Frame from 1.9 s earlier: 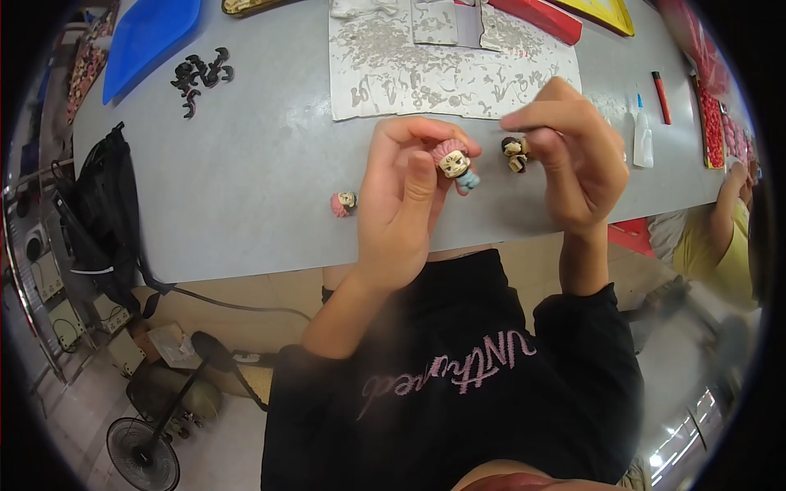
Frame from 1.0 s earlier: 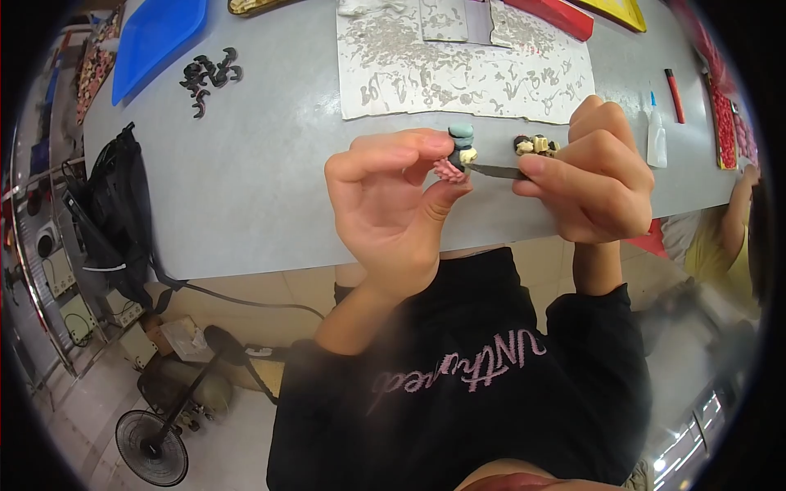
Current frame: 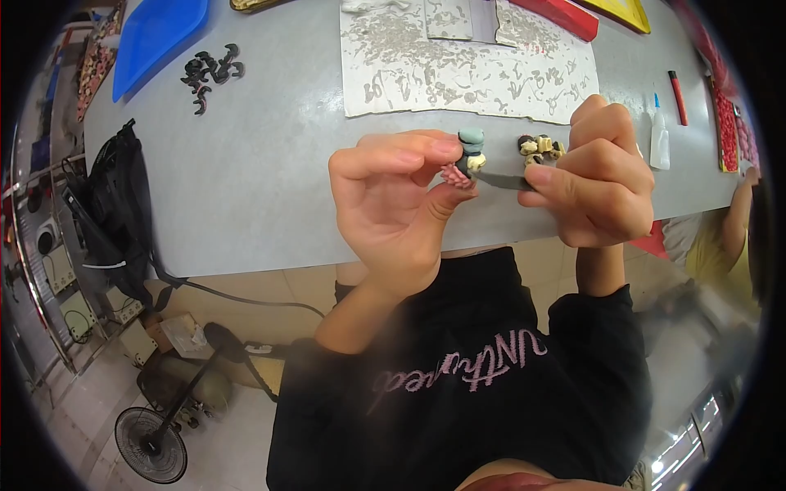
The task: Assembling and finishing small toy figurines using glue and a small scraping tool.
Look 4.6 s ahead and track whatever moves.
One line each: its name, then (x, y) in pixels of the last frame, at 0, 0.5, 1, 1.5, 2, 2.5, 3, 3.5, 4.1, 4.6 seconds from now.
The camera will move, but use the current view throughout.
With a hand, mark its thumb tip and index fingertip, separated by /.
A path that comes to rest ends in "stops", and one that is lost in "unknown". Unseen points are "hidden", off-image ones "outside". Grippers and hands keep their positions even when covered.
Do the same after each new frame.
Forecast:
pink-haired figurine with teal legs: (468, 160) (470, 162) (469, 160) (477, 159) (470, 143) (473, 144) (480, 154) (485, 159) (485, 166) (481, 169)
scraping blade with yellow handle: (518, 183) (520, 188) (520, 184) (521, 182) (508, 137) (500, 152) (501, 163) (505, 168) (507, 176) (512, 170)
left hand: (471, 188)/(407, 160) (470, 191)/(407, 164) (467, 188)/(404, 163) (474, 190)/(413, 148) (484, 179)/(414, 126) (483, 185)/(400, 133) (486, 200)/(392, 150) (478, 196)/(388, 149) (477, 200)/(380, 157) (475, 196)/(379, 169)
right hand: (512, 200)/(535, 171) (514, 210)/(538, 176) (513, 208)/(540, 171) (525, 195)/(544, 168) (538, 136)/(528, 109) (520, 163)/(531, 128) (520, 168)/(540, 143) (518, 172)/(537, 154) (514, 178)/(511, 182) (518, 181)/(510, 183)

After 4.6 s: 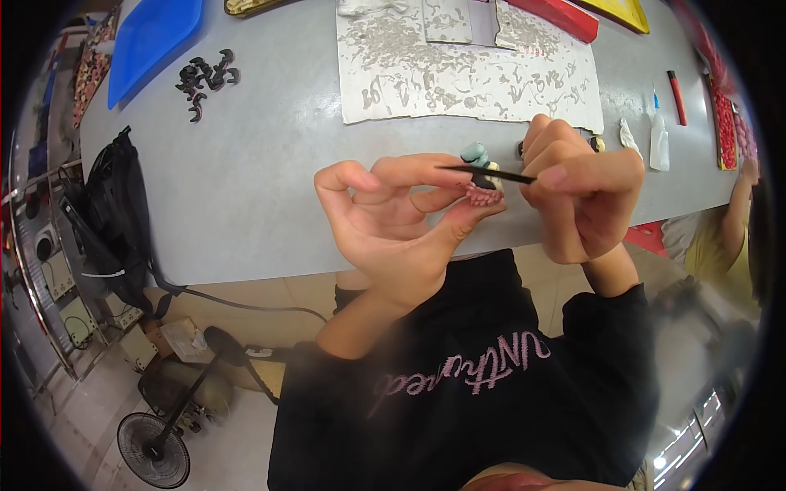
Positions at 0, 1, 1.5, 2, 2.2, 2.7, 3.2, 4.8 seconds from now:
pink-haired figurine with teal legs: (481, 176) (482, 179) (484, 182) (485, 184) (486, 187) (487, 183) (483, 184) (516, 329)
scraping blade with yellow handle: (513, 177) (511, 194) (506, 197) (508, 199) (516, 187) (512, 195) (513, 187) (595, 171)
left hand: (476, 203)/(378, 177) (476, 210)/(373, 183) (474, 211)/(373, 180) (477, 217)/(376, 182) (480, 217)/(377, 188) (483, 211)/(385, 215) (484, 213)/(383, 220) (515, 374)/(433, 292)
right hand: (518, 188)/(511, 190) (516, 198)/(510, 199) (516, 201)/(512, 206) (517, 200)/(519, 207) (523, 193)/(526, 200) (518, 201)/(511, 203) (515, 205)/(513, 200) (610, 217)/(634, 179)

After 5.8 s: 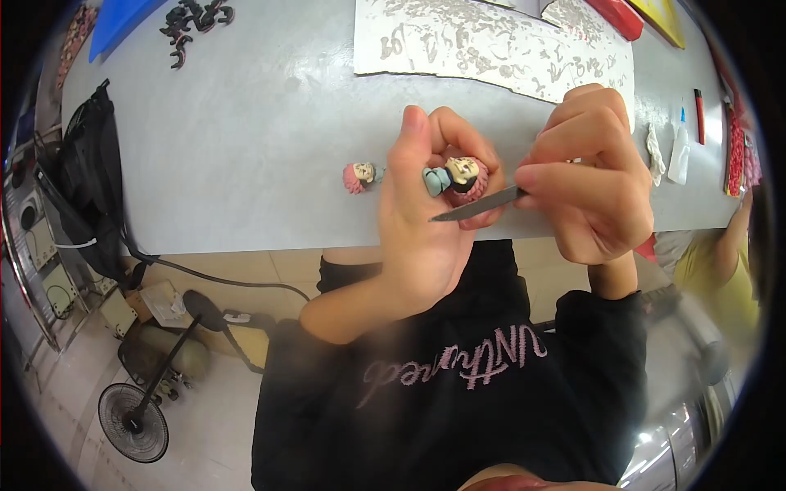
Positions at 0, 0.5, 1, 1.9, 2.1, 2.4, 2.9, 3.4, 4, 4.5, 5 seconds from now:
pink-haired figurine with teal legs: (457, 179) (477, 192) (485, 198) (455, 197) (456, 197) (454, 197) (457, 196) (452, 198) (451, 198) (449, 197) (439, 192)
scraping blade with yellow handle: (501, 199) (511, 206) (516, 212) (528, 204) (535, 200) (537, 212) (547, 194) (542, 192) (542, 192) (536, 188) (529, 185)
left hand: (397, 103)/(472, 160) (452, 108)/(496, 192) (468, 109)/(503, 199) (413, 107)/(474, 190) (408, 109)/(474, 188) (403, 107)/(471, 185) (408, 106)/(463, 183) (397, 118)/(466, 180) unknown
right hand: (531, 184)/(536, 171) (536, 185)/(532, 178) (558, 194)/(539, 182) (544, 190)/(557, 184) (545, 189)/(565, 180) (545, 192)/(560, 183) (556, 180)/(571, 173) (555, 178)/(567, 170) (554, 179)/(569, 168) (547, 189)/(565, 165) (545, 192)/(559, 165)

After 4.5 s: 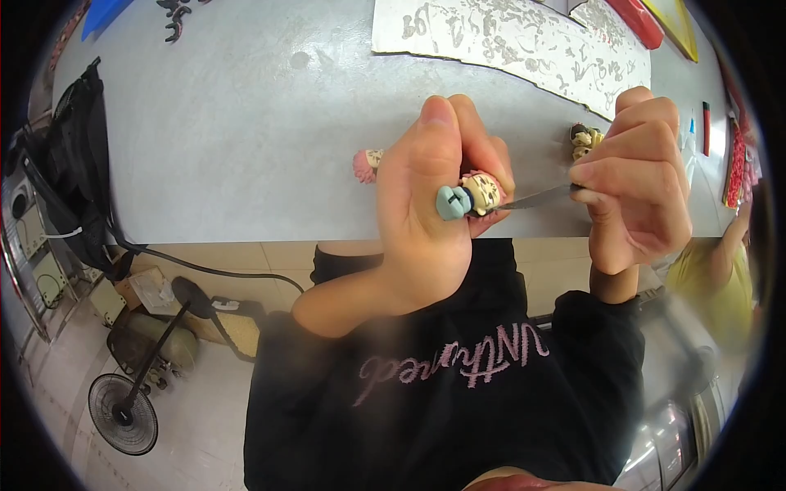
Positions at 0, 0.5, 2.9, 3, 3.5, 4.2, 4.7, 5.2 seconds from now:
left hand: (423, 102)/(486, 180) (420, 87)/(480, 174) (423, 96)/(482, 170) (422, 97)/(483, 169) (427, 100)/(486, 171) (431, 96)/(486, 170) (435, 90)/(491, 169) (427, 90)/(481, 171)

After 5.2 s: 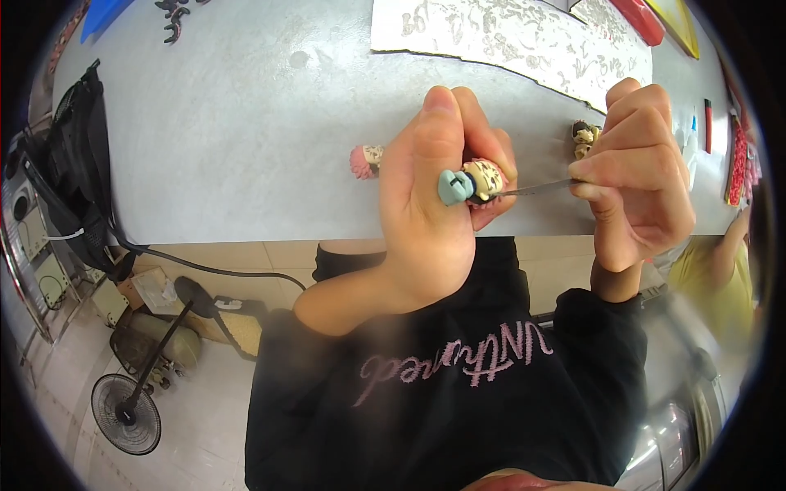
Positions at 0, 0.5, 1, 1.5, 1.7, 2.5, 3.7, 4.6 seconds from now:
pink-haired figurine with teal legs: (474, 184) (473, 185) (495, 188) (499, 189) (497, 193) (476, 186) hidden (487, 194)
scraping blade with yellow handle: (561, 184) (554, 196) (556, 194) (566, 195) (559, 204) (569, 197) (567, 197) (569, 203)
left hand: (424, 88)/(479, 169) (437, 86)/(486, 174) (466, 84)/(496, 181) (470, 84)/(502, 187) (473, 88)/(500, 193) (450, 83)/(490, 183) unknown
right hand: (566, 187)/(586, 163) (570, 181)/(586, 168) (570, 183)/(587, 168) (585, 171)/(594, 173) (589, 173)/(586, 179) (580, 181)/(596, 185) (583, 181)/(592, 173) (580, 196)/(596, 178)

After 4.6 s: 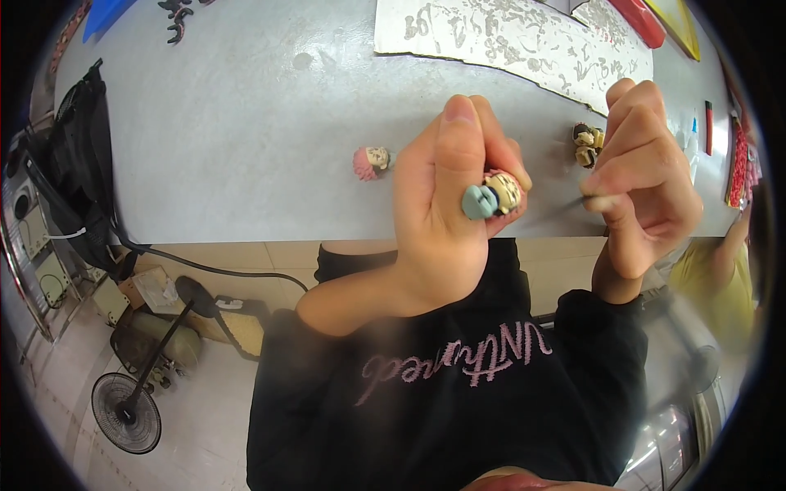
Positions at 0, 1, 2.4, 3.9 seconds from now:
pink-haired figurine with teal legs: (494, 196) (487, 186) (442, 170) (471, 300)
crumpled white tissue: hidden hidden (721, 223) (546, 412)
left hand: (436, 90)/(494, 175) (442, 89)/(500, 170) (392, 92)/(441, 160) (459, 301)/(476, 296)
right hand: (585, 200)/(601, 182) (589, 204)/(602, 194) (623, 181)/(645, 180) (557, 310)/(568, 342)

